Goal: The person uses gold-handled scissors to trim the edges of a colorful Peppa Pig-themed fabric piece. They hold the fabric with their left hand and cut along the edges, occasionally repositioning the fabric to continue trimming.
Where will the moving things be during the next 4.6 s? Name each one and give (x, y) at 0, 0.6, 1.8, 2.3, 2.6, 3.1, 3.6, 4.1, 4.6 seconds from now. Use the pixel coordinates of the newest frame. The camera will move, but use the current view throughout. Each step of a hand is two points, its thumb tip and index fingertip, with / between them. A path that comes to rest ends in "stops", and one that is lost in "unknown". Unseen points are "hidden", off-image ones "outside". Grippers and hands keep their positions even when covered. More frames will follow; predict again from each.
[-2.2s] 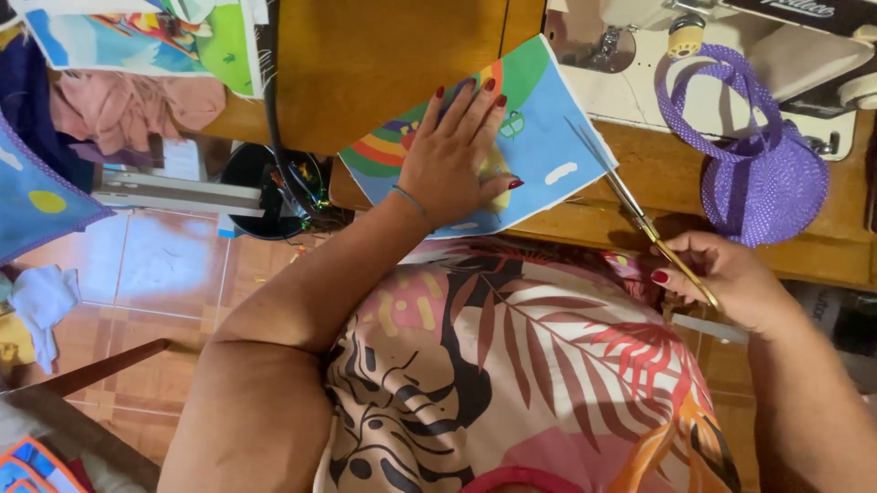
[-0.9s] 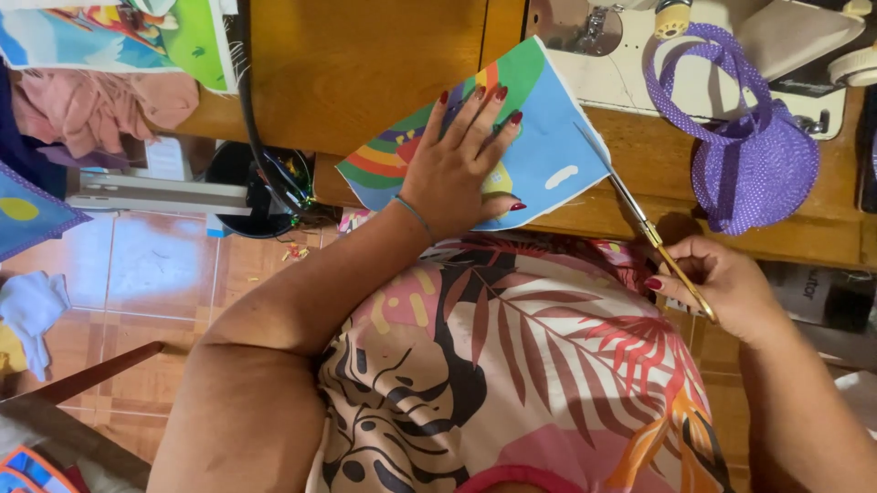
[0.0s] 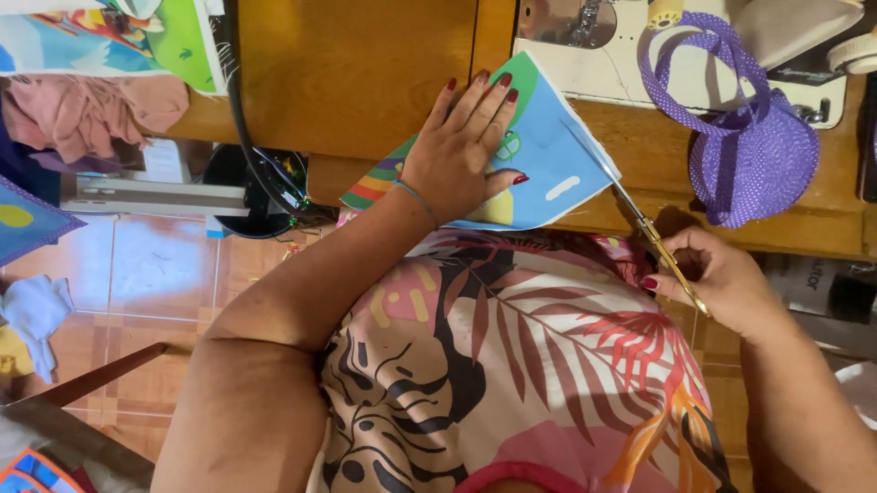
gold-handled scissors: (644, 225) (648, 227) (640, 219) (635, 212) (636, 214) (634, 211) (629, 204) (623, 201) (617, 197)
left hand: (525, 178)/(515, 98) (503, 192)/(511, 137) (504, 203)/(516, 139) stops
right hand: (655, 286)/(664, 254) (655, 288)/(666, 259) (648, 278)/(661, 250) (641, 273)/(652, 240) (645, 275)/(654, 245) (642, 271)/(650, 242) (633, 263)/(645, 235) (627, 257)/(642, 234) (621, 254)/(634, 229)

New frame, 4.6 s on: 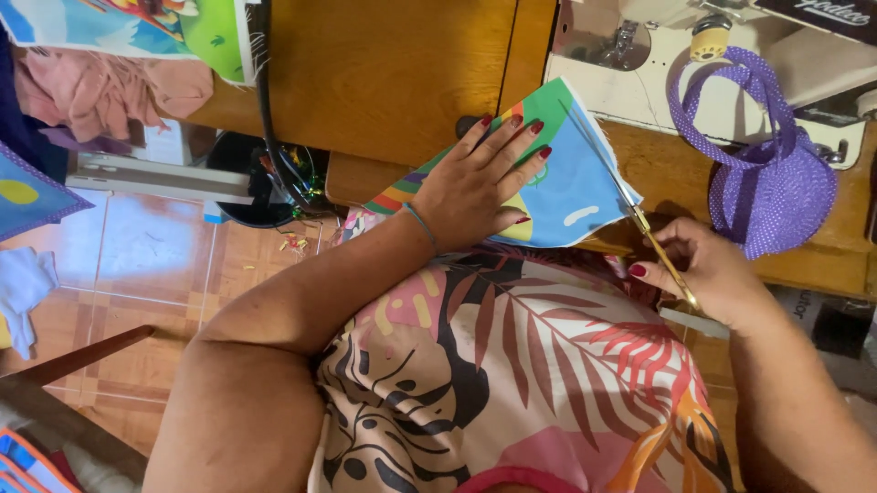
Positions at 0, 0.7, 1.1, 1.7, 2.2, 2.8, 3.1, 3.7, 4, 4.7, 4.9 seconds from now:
gold-handled scissors: (637, 216) (641, 226) (642, 228) (641, 230) (639, 225) (636, 220) (634, 214) (631, 218) (630, 218) (624, 212) (621, 207)
Peppa Pig fabric piece: (511, 182) (513, 188) (518, 194) (517, 194) (517, 195) (514, 195) (512, 195) (511, 202) stops
left hand: (524, 220)/(547, 157) (524, 226)/(548, 163) (527, 235)/(555, 172) (527, 234)/(554, 174) (527, 234)/(553, 175) (526, 235)/(552, 178) (526, 237)/(551, 177) (523, 244)/(553, 181) (521, 244)/(551, 185) stops
right hand: (637, 274)/(651, 250) (642, 285)/(657, 262) (640, 287)/(656, 264) (637, 288)/(657, 269) (635, 282)/(659, 261) (632, 275)/(653, 254) (629, 269)/(649, 247) (623, 272)/(646, 247) (625, 275)/(646, 253) (619, 268)/(639, 247) (618, 262)/(636, 241)

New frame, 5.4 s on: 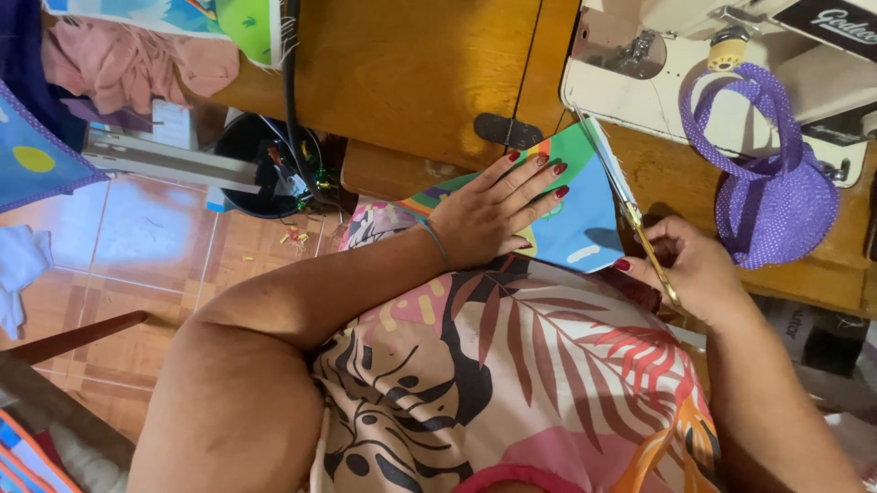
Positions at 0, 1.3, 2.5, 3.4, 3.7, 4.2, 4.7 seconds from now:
gold-handled scissors: (630, 212) (625, 210) (625, 201) (622, 193) (621, 190) stops
right hand: (622, 266)/(642, 248) (616, 262)/(639, 244) (619, 257)/(642, 231) (620, 250)/(639, 227) (620, 245)/(639, 221) stops

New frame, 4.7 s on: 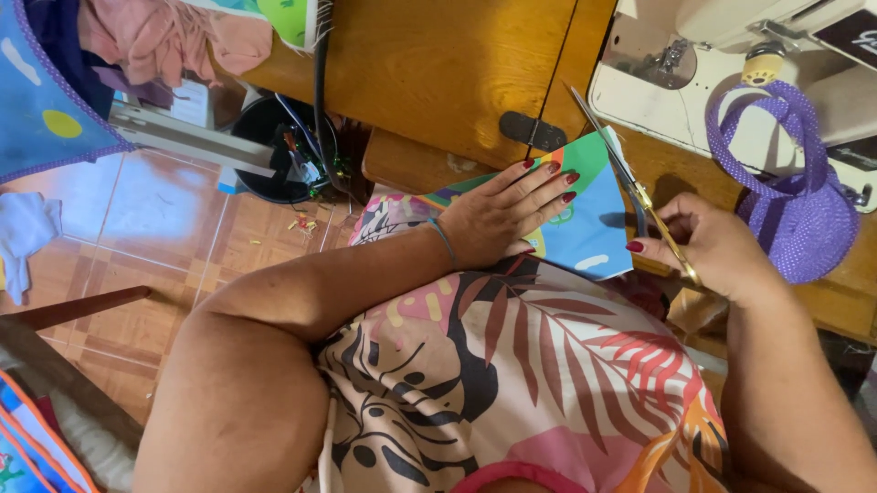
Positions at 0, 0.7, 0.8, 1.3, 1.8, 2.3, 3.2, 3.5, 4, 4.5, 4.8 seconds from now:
gold-handled scissors: (640, 194) (638, 186) (666, 164) (755, 233) (713, 254) (701, 248) hidden hidden (676, 231) (685, 250) (686, 250)
Peppa Pig fabric piece: (537, 215) (537, 216) (535, 214) (533, 175) (477, 93) (485, 54) (505, 52) (505, 52) (505, 52) (497, 52) (496, 17)
thin blue and white fabric strip: (626, 167) (626, 167) (626, 167) (626, 167) (626, 167) (656, 45) (304, 190) (300, 172) hidden hidden hidden
left hand: (530, 252)/(572, 198) (531, 252)/(571, 197) (533, 247)/(570, 196) (540, 216)/(542, 145) (523, 86)/(526, 18) (627, 121)/(630, 76) (277, 171)/(283, 175) (252, 150)/(257, 147) (295, 141)/(294, 169) (459, 153)/(471, 135) (495, 112)/(502, 97)
right hand: (634, 249)/(654, 229) (629, 235)/(654, 217) (654, 229)/(673, 204) (720, 287)/(752, 259) (685, 306)/(714, 277) (678, 305)/(705, 276) unknown

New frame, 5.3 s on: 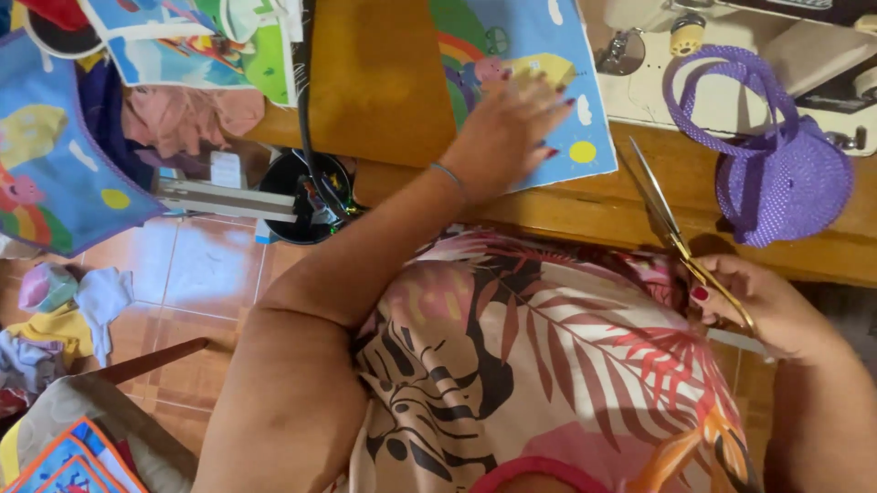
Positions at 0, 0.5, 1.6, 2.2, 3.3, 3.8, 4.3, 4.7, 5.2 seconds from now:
gold-handled scissors: (681, 246) (688, 254) (700, 251) (694, 246) (692, 252) stops
Peppa Pig fabric piece: (521, 85) (526, 105) (532, 120) (517, 118) (514, 130) (514, 142) stops
left hand: (560, 160)/(573, 104) (553, 165)/(538, 106) (521, 161)/(536, 132) (526, 156)/(535, 122) (563, 183)/(580, 166) (518, 96)/(506, 35) (403, 63)/(395, 24) (404, 64)/(387, 20) (439, 80)/(428, 36)
right hand: (694, 296)/(682, 283) (713, 310)/(704, 304) (723, 308)/(713, 292) (713, 301)/(706, 289) (715, 310)/(715, 302) stops

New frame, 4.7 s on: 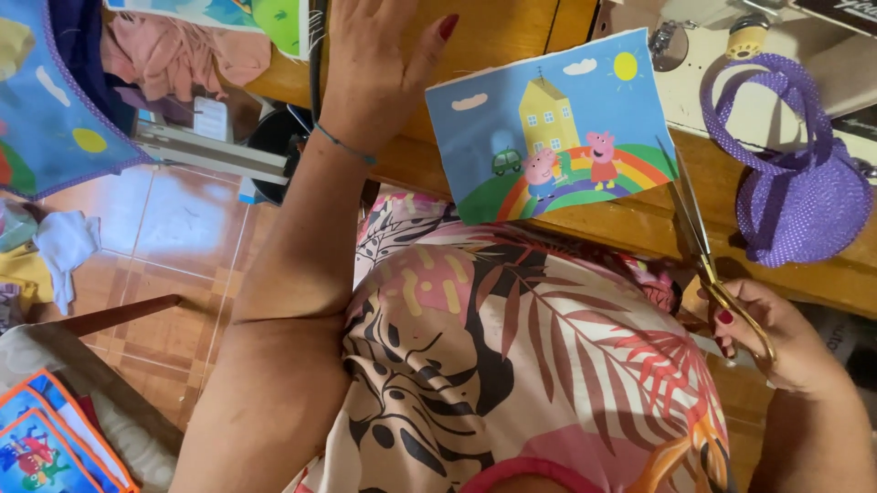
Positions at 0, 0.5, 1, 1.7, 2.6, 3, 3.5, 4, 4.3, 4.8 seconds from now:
left hand: (445, 22)/outside (481, 46)/outside (464, 40)/outside (579, 198)/(585, 137) (574, 197)/(594, 152) (572, 198)/(594, 153) (591, 181)/(600, 109) (584, 187)/(601, 113) stops
right hand: (716, 319)/(707, 308) (717, 318)/(713, 311) (719, 319)/(714, 310) (717, 316)/(714, 310) (704, 308)/(703, 300) (701, 308)/(699, 299) (701, 324)/(706, 306) (693, 316)/(700, 298) stops

